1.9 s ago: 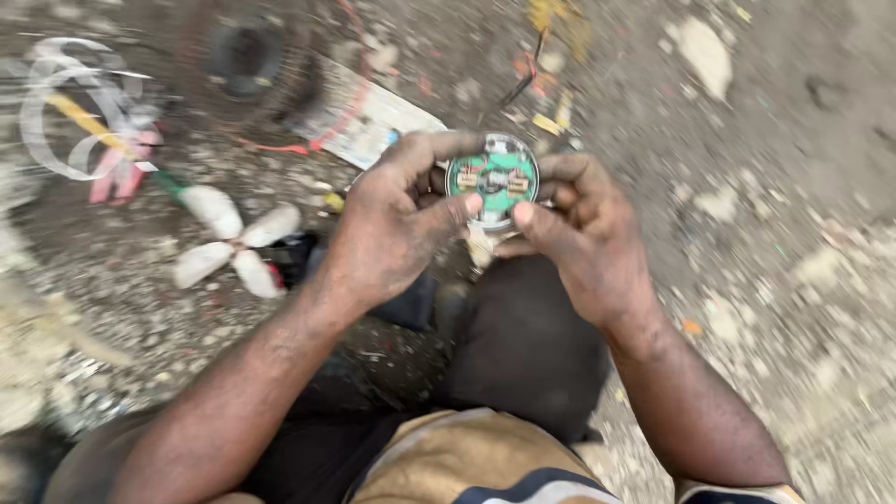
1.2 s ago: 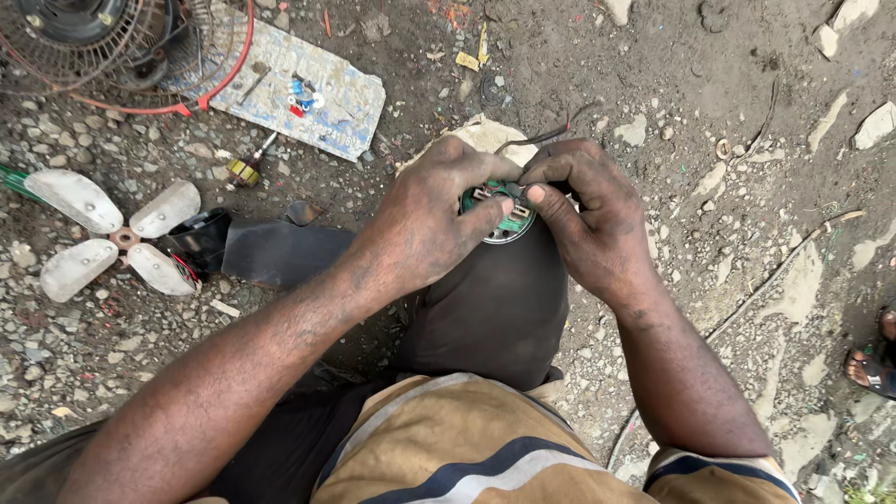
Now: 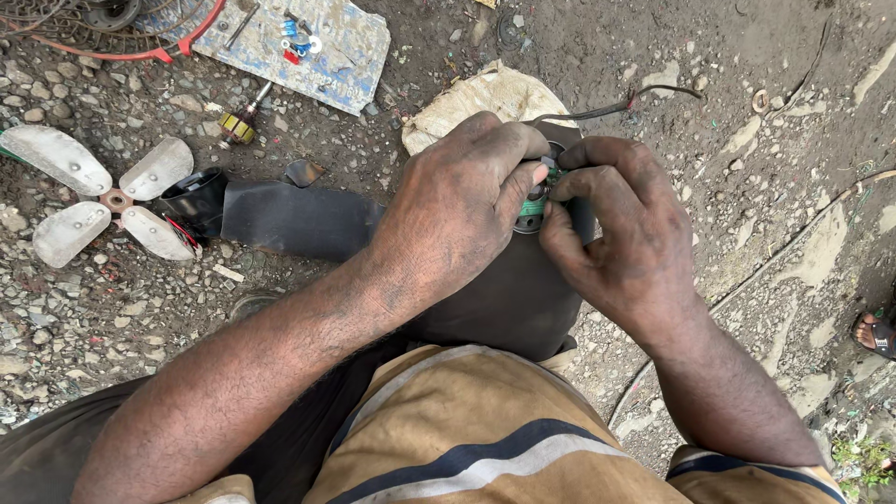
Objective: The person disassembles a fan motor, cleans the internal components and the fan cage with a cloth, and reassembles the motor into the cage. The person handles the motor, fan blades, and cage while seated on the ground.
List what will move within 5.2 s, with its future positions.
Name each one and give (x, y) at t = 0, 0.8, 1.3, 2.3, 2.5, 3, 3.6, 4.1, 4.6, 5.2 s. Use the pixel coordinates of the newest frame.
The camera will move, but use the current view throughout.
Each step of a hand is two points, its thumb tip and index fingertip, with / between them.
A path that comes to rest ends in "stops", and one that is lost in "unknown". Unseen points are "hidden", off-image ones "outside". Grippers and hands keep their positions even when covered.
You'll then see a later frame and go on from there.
round motor end cap with green brush board: (539, 195) (532, 200) (529, 197) (546, 160) (544, 167) (554, 164) (550, 166) (549, 175) stops
left hand: (545, 176)/(538, 156) (534, 184)/(537, 161) (526, 199)/(534, 174) (542, 201)/(547, 169) (525, 202)/(532, 166) (545, 186)/(544, 165) (534, 199)/(533, 169) (537, 202)/(530, 177) (536, 210)/(523, 182) (538, 218)/(519, 192)
right hand: (551, 206)/(566, 194) (542, 205)/(550, 191) (535, 210)/(553, 187) (550, 198)/(575, 175) (548, 199)/(570, 178) (562, 191)/(585, 168) (553, 204)/(573, 184) (549, 202)/(567, 186) (547, 201)/(567, 188) (545, 208)/(566, 197)

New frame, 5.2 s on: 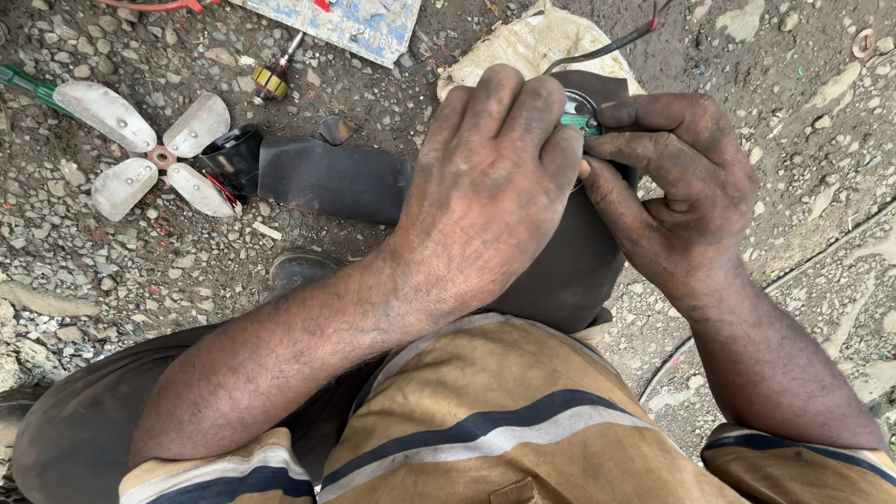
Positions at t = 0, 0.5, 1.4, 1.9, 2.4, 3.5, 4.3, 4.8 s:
round motor end cap with green brush board: (578, 126) (561, 143) (560, 145) (555, 151) (557, 130) (578, 125) (577, 121) (567, 108)
left hand: (566, 171)/(546, 143) (527, 153)/(541, 126) (548, 150)/(542, 138) (551, 170)/(538, 149) (532, 164)/(527, 142) (565, 148)/(556, 130) (539, 141)/(551, 115) (542, 119)/(530, 108)
right hand: (574, 161)/(596, 148) (569, 157)/(581, 126) (552, 172)/(563, 149) (549, 170)/(564, 147) (560, 172)/(573, 148) (554, 177)/(584, 146) (534, 186)/(568, 144) (529, 178)/(548, 124)

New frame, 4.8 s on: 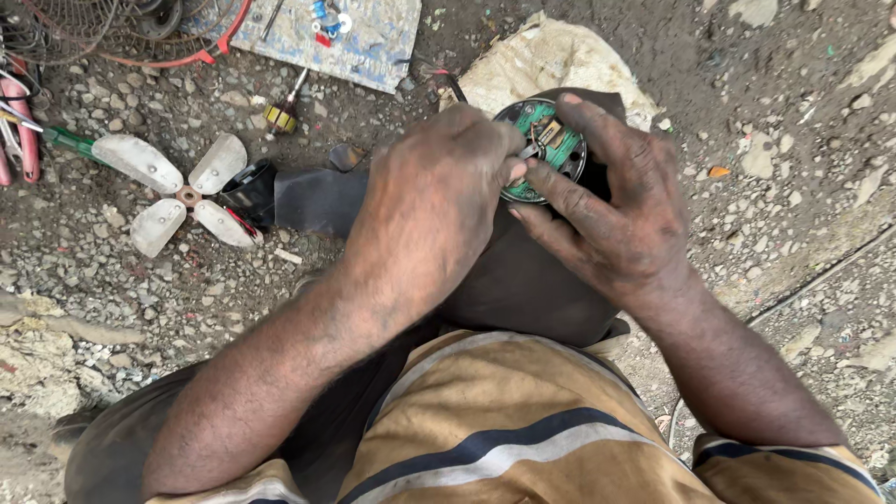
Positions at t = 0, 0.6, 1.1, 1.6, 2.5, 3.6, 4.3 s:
round motor end cap with green brush board: (539, 150) (534, 164) (555, 150) (558, 151) (563, 149) (589, 146) (591, 145)
left hand: (514, 164)/(503, 153) (519, 170)/(501, 158) (533, 144)/(521, 151) (538, 144)/(521, 148) (546, 144)/(525, 156) (582, 165)/(548, 152) (586, 178)/(567, 141)
right hand: (514, 212)/(522, 166) (520, 225)/(511, 180) (531, 222)/(538, 167) (541, 224)/(545, 170) (541, 229)/(550, 173) (555, 202)/(574, 171) (601, 158)/(610, 130)

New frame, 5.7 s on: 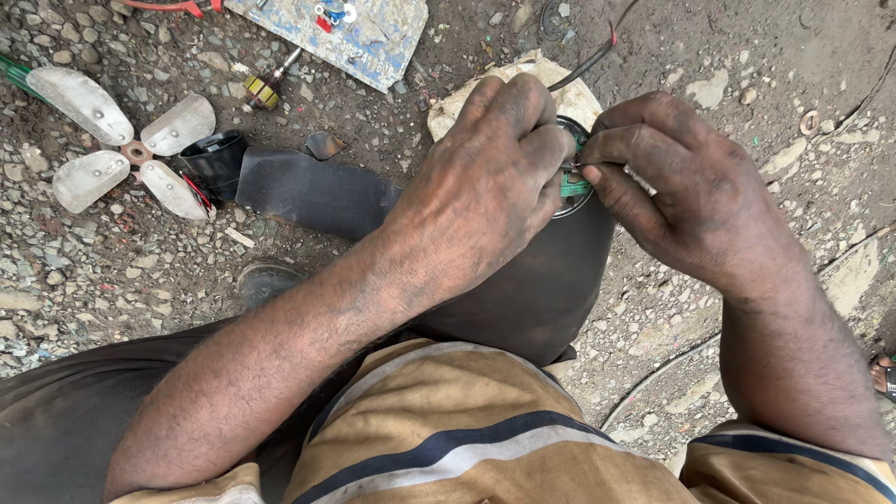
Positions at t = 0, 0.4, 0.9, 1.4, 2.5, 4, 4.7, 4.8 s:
round motor end cap with green brush board: (570, 169) (569, 170) (571, 171) (566, 158) (548, 144) (577, 178) (649, 175) (629, 159)
left hand: (562, 179)/(553, 154) (564, 177)/(553, 162) (565, 173)/(558, 157) (562, 161)/(556, 155) (519, 169)/(553, 130) (545, 220)/(568, 183) (637, 149)/(649, 120) (521, 70)/(531, 47)
right hand: (585, 180)/(595, 155) (577, 177)/(590, 157) (579, 177)/(597, 159) (580, 160)/(597, 155) (514, 191)/(590, 119) (544, 211)/(600, 148) (603, 191)/(662, 140) (602, 190)/(654, 140)

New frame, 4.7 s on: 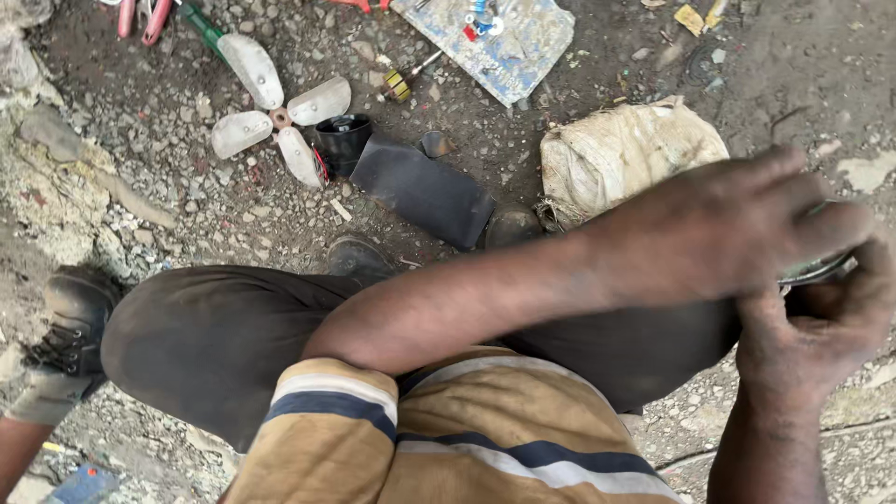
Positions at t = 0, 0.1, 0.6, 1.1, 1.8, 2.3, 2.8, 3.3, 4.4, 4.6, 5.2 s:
round motor end cap with green brush board: (815, 266) (792, 241) (762, 240) (744, 232) (685, 231) (657, 237) (622, 246) (606, 250) (653, 271) (623, 345) (687, 337)
yellow and copper motor rotor with shaft: (399, 84) (399, 84) (414, 82) (469, 78) (575, 234) (652, 258) hidden hidden (599, 261) (572, 335) (641, 337)
left hand: (813, 237)/(843, 212) (705, 128)/(725, 108) (425, 102)/(431, 42) (464, 6)/(509, 5) (603, 258)/(628, 208) (597, 284)/(618, 243) (610, 255)/(650, 226) (622, 185)/(646, 138) (603, 301)/(590, 231) (587, 368)/(561, 309) (645, 376)/(626, 309)
right hand: (746, 265)/(837, 229) (747, 265)/(832, 229) (720, 259)/(808, 226) (706, 251)/(788, 220) (644, 257)/(725, 209) (601, 237)/(679, 210) (584, 250)/(642, 205) (564, 258)/(620, 205) (612, 340)/(677, 217) (610, 406)/(624, 287) (646, 384)/(688, 281)

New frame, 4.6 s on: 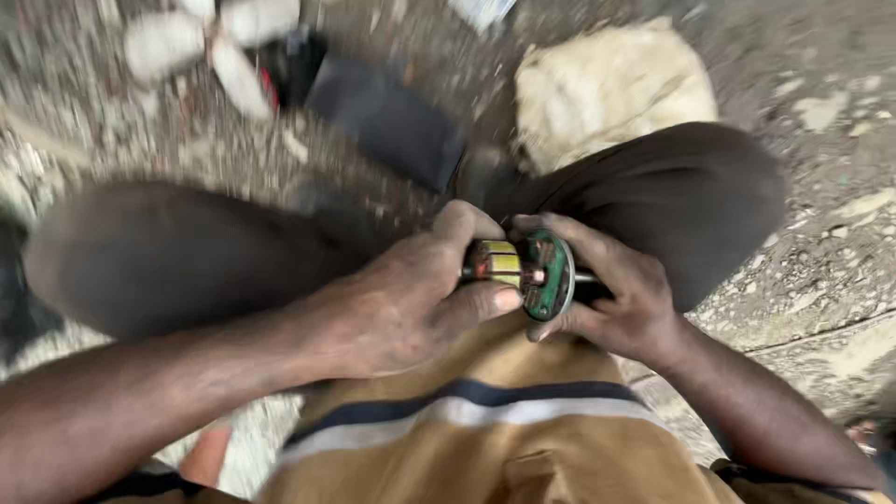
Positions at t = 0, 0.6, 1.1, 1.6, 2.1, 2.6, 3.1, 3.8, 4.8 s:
round motor end cap with green brush board: (549, 276) (609, 265) (663, 217) (716, 100) (652, 136) (651, 155) (637, 170) (624, 176) (608, 161)
yellow and copper motor rotor with shaft: (497, 266) (566, 268) (645, 193) (762, 49) (673, 97) (681, 118) (659, 132) (608, 153) (571, 143)
left hand: (508, 298)/(488, 241) (568, 305)/(554, 240) (578, 237)/(652, 219) (661, 166)/(697, 116) (565, 175)/(617, 138) (558, 199)/(620, 159) (557, 211)/(604, 173) (558, 228)/(574, 204) (528, 209)/(528, 186)
right hand: (535, 336)/(551, 215) (570, 314)/(613, 207) (618, 288)/(691, 147) (758, 162)/(707, 14) (684, 206)/(643, 63) (689, 220)/(646, 80) (669, 239)/(639, 88) (633, 260)/(626, 82) (591, 239)/(624, 74)

